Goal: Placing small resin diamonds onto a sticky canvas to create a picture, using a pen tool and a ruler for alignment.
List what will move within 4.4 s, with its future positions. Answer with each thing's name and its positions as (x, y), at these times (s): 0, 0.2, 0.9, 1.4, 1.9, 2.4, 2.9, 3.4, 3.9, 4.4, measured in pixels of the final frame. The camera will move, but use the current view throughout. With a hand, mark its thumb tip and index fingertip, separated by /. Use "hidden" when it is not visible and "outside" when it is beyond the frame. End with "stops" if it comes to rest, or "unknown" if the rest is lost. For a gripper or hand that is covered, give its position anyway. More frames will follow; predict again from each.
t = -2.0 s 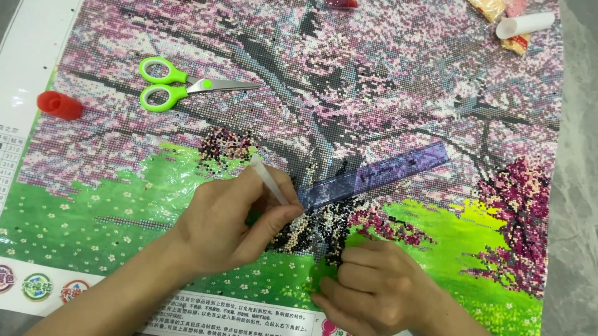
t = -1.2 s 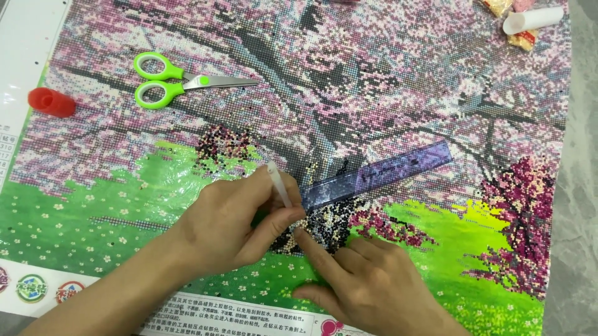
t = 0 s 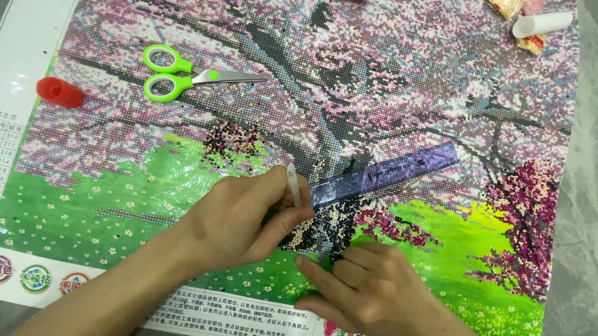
right hand: (294, 302)/(300, 261) (295, 307)/(299, 270) (299, 290)/(302, 272) (296, 289)/(302, 279) (309, 299)/(303, 291) (304, 322)/(312, 304) (300, 320)/(320, 307) (295, 322)/(316, 310) (294, 325)/(321, 316) (294, 332)/(313, 315)

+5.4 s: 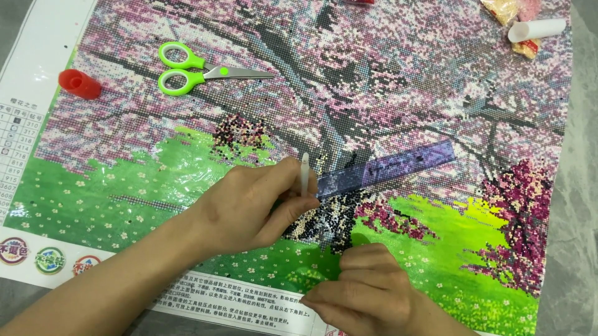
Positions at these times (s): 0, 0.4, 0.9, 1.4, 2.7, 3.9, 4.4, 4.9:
translucent white diamond pen: (305, 181) (305, 181) (304, 179) (305, 180) (307, 178) (86, 36) (101, 41) (130, 51)
left hand: (313, 203)/(305, 193) (312, 203)/(306, 193) (312, 202)/(304, 192) (311, 203)/(305, 193) (309, 201)/(303, 193) (116, 50)/(132, 48) (133, 57)/(140, 51) (160, 63)/(164, 63)
right hand: (307, 302)/(307, 291) (310, 299)/(310, 290) (310, 298)/(311, 288) (311, 294)/(308, 283) (311, 303)/(306, 293) (279, 302)/(287, 294) (267, 298)/(279, 292) (263, 306)/(272, 301)

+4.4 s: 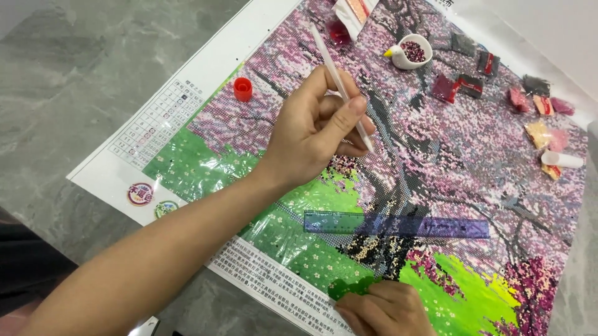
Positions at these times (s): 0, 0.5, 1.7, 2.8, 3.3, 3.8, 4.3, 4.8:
translucent white diamond pen: (342, 89) (346, 97) (346, 108) (350, 113) stops
transparent blue ruler: (396, 225) (396, 225) (399, 226) (409, 227) (410, 228) (410, 228) (400, 226) (403, 227)
left hand: (361, 105)/(358, 101) (364, 111)/(360, 110) (357, 117)/(356, 117) (360, 123)/(359, 120) (362, 124)/(362, 124) (360, 126)/(357, 125) (361, 122)/(359, 121) (363, 127)/(361, 126)
right hand: (334, 303)/(344, 302) (334, 308)/(338, 307) (351, 240)/(373, 208) (370, 237)/(387, 219) (466, 252)/(469, 256) (531, 309)/(506, 313) (332, 233)/(343, 186) (337, 222)/(342, 184)

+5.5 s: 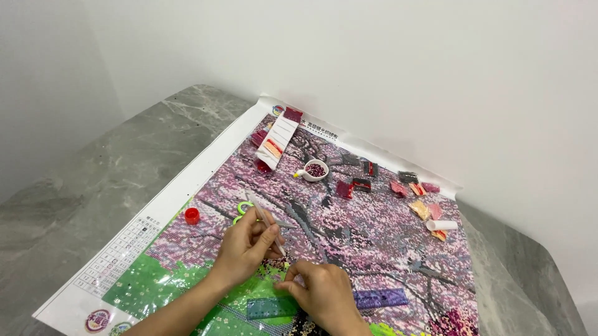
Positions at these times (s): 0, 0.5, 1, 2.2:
right hand: (275, 288)/(289, 281) (264, 295)/(279, 268) (264, 296)/(280, 276) (282, 272)/(284, 269)

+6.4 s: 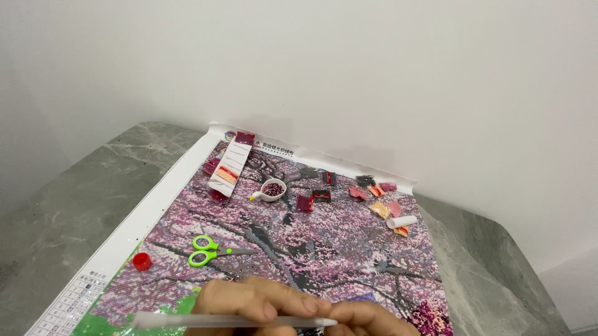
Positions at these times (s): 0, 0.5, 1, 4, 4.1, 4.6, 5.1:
translucent white diamond pen: (235, 321) (243, 295) (244, 277) (316, 310) stops
left hand: (282, 331)/(269, 311) (288, 297)/(269, 291) (274, 275)/(262, 274) (333, 323)/(329, 318) (331, 324)/(327, 318) (332, 328)/(326, 321) (331, 330)/(327, 322)

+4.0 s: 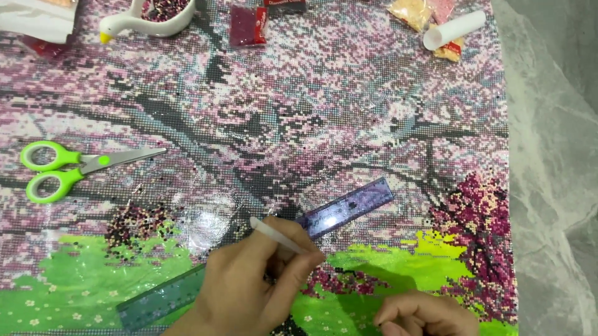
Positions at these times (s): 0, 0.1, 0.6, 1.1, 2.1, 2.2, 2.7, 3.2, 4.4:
translucent white diamond pen: (283, 239) (281, 236) (285, 241) (284, 239) (297, 258) (300, 265) (300, 280) outside (296, 318)
left hand: (314, 257)/(307, 248) (311, 256)/(306, 244) (314, 257)/(305, 245) (313, 258)/(307, 244) (321, 264)/(313, 249) (324, 266)/(314, 254) (327, 271)/(322, 265) outside (350, 321)/(331, 318)

